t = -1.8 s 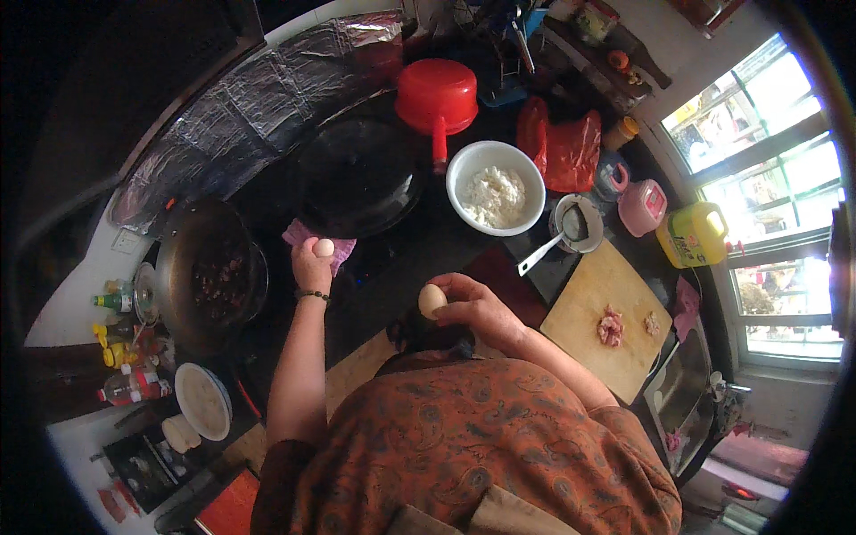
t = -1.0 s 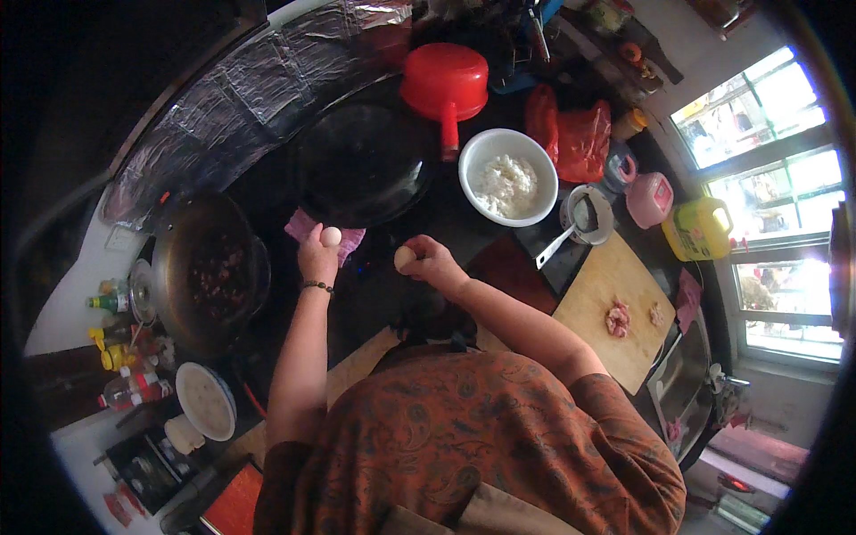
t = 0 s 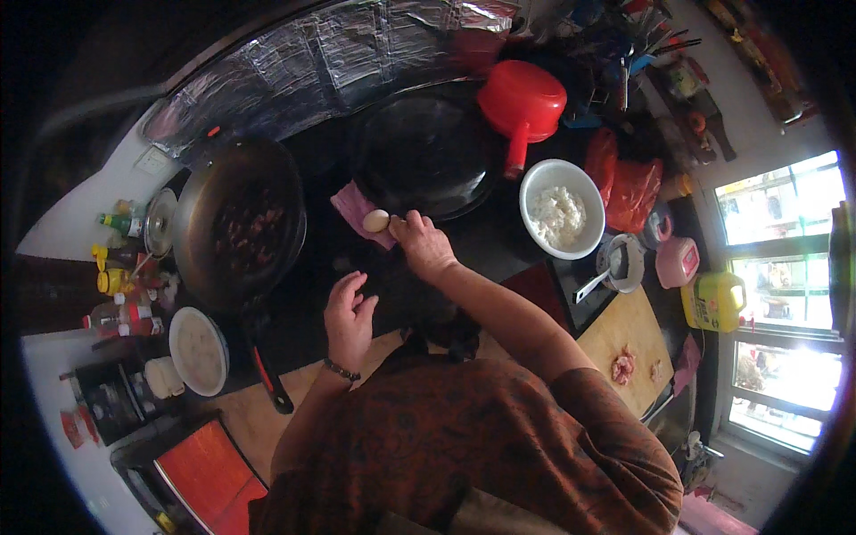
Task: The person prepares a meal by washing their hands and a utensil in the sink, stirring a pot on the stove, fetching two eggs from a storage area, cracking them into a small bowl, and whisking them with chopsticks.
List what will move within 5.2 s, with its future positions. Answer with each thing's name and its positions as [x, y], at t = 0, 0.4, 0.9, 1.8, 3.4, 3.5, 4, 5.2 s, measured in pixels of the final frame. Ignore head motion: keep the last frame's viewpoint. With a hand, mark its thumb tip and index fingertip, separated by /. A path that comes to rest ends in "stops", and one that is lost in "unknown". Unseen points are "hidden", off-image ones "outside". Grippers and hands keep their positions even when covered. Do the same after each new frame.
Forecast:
black glass cabinet door: [123, 393] [123, 393] [123, 393] [123, 393] [123, 393] [123, 393] [122, 400] [147, 392]
left hand: [371, 299]/[363, 276] [376, 347]/[368, 328] [375, 398]/[363, 385] [311, 510]/[299, 506] [140, 472]/[139, 471] [138, 471]/[136, 470] [129, 451]/[131, 453] [127, 440]/[131, 446]
right hand: [406, 244]/[397, 224] [417, 246]/[414, 228] [421, 268]/[418, 249] [412, 397]/[419, 388] [136, 403]/[137, 398] [136, 400]/[138, 395] [80, 367]/[85, 362] [124, 384]/[126, 383]

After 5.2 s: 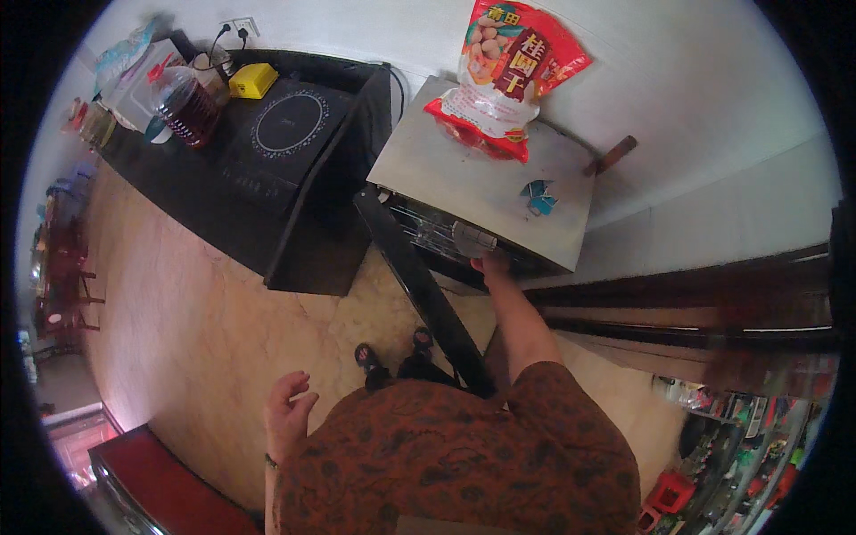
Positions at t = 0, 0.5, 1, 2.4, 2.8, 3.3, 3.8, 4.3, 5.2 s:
small white bowl: hidden [542, 314] [527, 299] [102, 341] [111, 480] [155, 521] outside outside outside
black glass cabinet door: [425, 292] [437, 288] [450, 254] stops
left hand: [311, 397]/[303, 378] [433, 367]/[434, 337] [429, 353]/[429, 327] [188, 472]/[193, 472] [212, 497]/[219, 500] outside outside outside outside
right hand: [481, 245]/[480, 246] [551, 331]/[551, 316] [554, 313]/[538, 274] [113, 317]/[110, 307] [115, 463]/[104, 467] [148, 504]/[153, 506] outside outside outside

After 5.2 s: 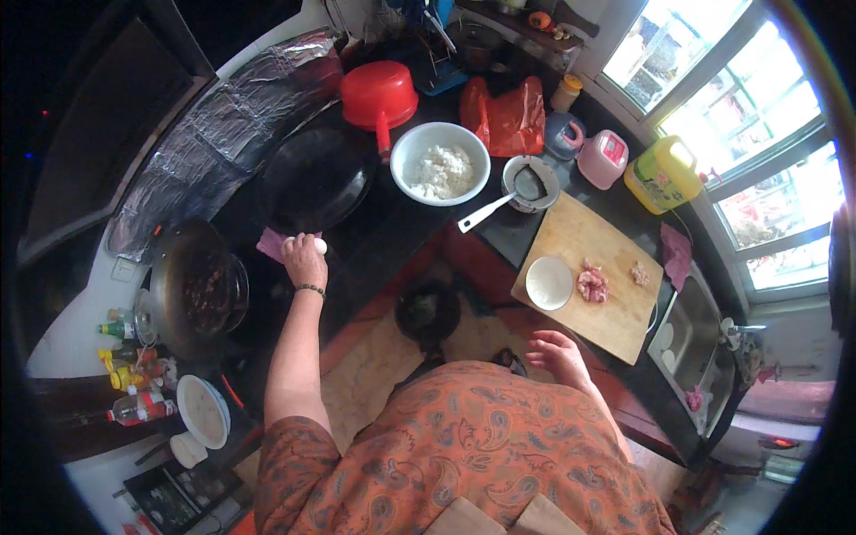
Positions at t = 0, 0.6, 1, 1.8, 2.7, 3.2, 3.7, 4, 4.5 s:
pale egg: [291, 248] [291, 248] [289, 247] [358, 282] [559, 261] hidden hidden hidden hidden
light brown egg: [318, 246] [413, 285] [445, 309] [570, 315] [601, 283] [588, 281] [568, 277] stops
left hand: [316, 249]/[312, 239] [426, 291]/[410, 279] [316, 257]/[301, 251] [354, 279]/[355, 269] [563, 252]/[557, 238] [568, 294]/[564, 272] [550, 281]/[546, 267] [544, 281]/[542, 266] [540, 286]/[547, 271]
right hand: [540, 341]/[536, 333] [449, 284]/[427, 278] [459, 301]/[445, 294] [579, 311]/[563, 304] [597, 279]/[575, 268] [578, 285]/[558, 273] [552, 286]/[544, 266] [554, 285]/[543, 269] [569, 279]/[557, 264]

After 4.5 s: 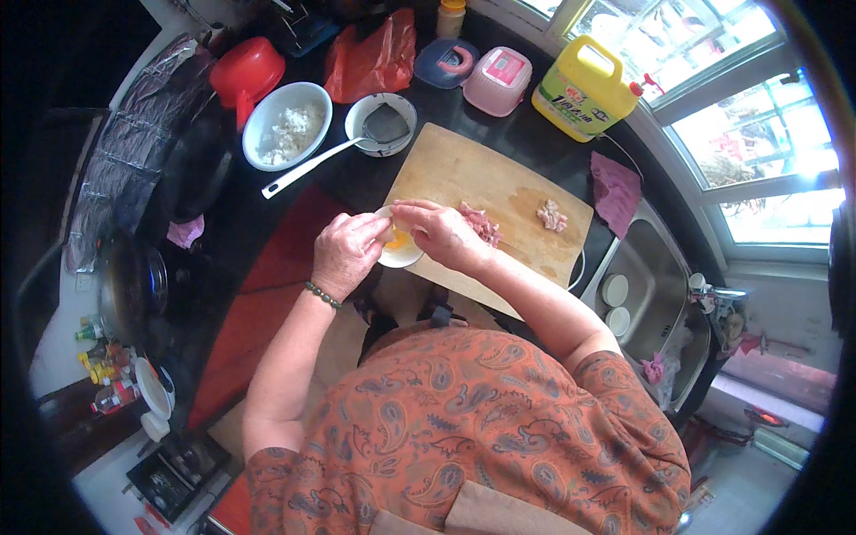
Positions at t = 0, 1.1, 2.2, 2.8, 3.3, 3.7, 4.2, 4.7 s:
pale egg: hidden hidden hidden hidden hidden hidden [289, 299] [364, 233]
light brown egg: [389, 226] [397, 225] [379, 228] [388, 276] [369, 233] [331, 260] hidden hidden
left hand: [379, 240]/[385, 222] [371, 241]/[375, 220] [372, 236]/[370, 219] [374, 233]/[376, 222] [366, 237]/[366, 218] [322, 264]/[322, 249] [295, 280]/[296, 279] [362, 244]/[362, 212]
right hand: [418, 228]/[396, 213] [423, 229]/[416, 209] [396, 282]/[383, 227] [390, 287]/[378, 226] [416, 259]/[422, 232] [373, 267]/[375, 254] [362, 264]/[364, 238] [428, 246]/[433, 227]

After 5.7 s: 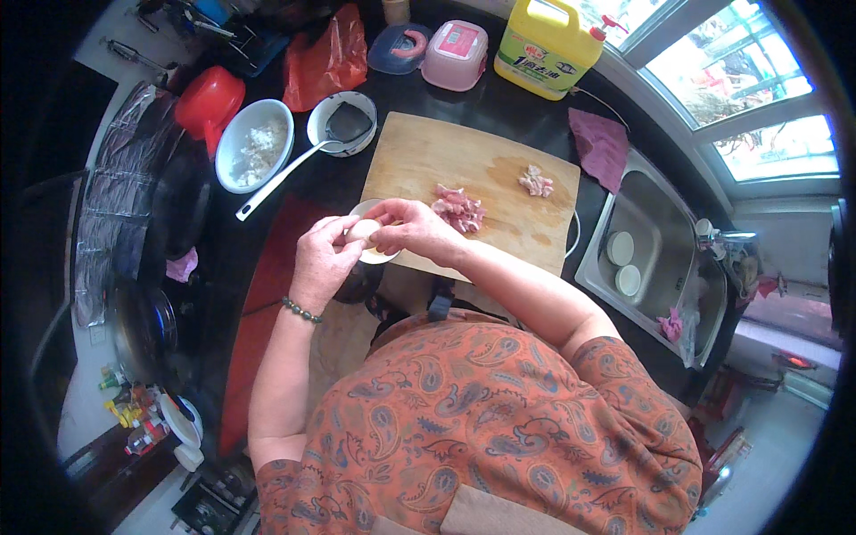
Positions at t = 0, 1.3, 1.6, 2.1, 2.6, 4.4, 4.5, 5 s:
pale egg: [364, 233] [366, 232] [362, 229] [366, 231] [368, 231] [378, 216] stops
left hand: [361, 239]/[357, 216] [358, 233]/[361, 217] [365, 234]/[362, 216] [366, 231]/[365, 221] [359, 227]/[360, 217] [324, 239]/[327, 226] [324, 240]/[327, 228] [318, 271]/[317, 263]
right hand: [374, 238]/[364, 222] [369, 230]/[367, 224] [372, 227]/[368, 222] [371, 230]/[367, 227] [377, 223]/[369, 219] [392, 220]/[380, 199] stops

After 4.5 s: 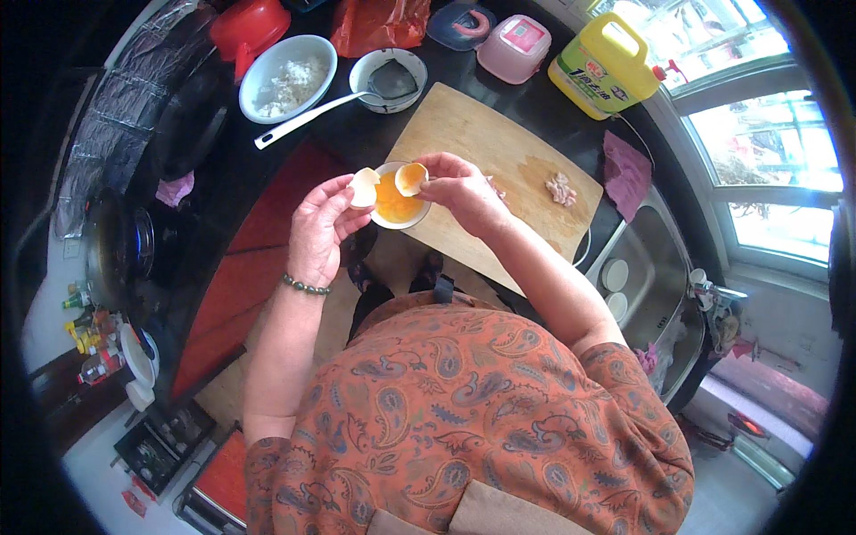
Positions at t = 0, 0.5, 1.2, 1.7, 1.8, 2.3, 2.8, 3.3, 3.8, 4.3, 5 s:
pale egg: [409, 179] [412, 179] [331, 229] hidden hidden hidden hidden hidden hidden hidden hidden
left hand: [347, 190]/[352, 179] [323, 223]/[324, 214] [293, 253]/[289, 256] [288, 255]/[286, 257] [288, 258]/[288, 254] [301, 239]/[290, 212] [330, 233]/[330, 202] [375, 230]/[383, 206] [325, 228]/[328, 207] [399, 222]/[409, 205] [648, 293]/[640, 277]
right hand: [423, 188]/[414, 165] [428, 185]/[416, 165] [336, 233]/[337, 210] [326, 271]/[314, 254] [328, 270]/[315, 254] [368, 291]/[351, 261] [431, 241]/[428, 234] [427, 222]/[426, 213] [481, 234]/[479, 223] [606, 322]/[608, 313] [699, 312]/[712, 296]

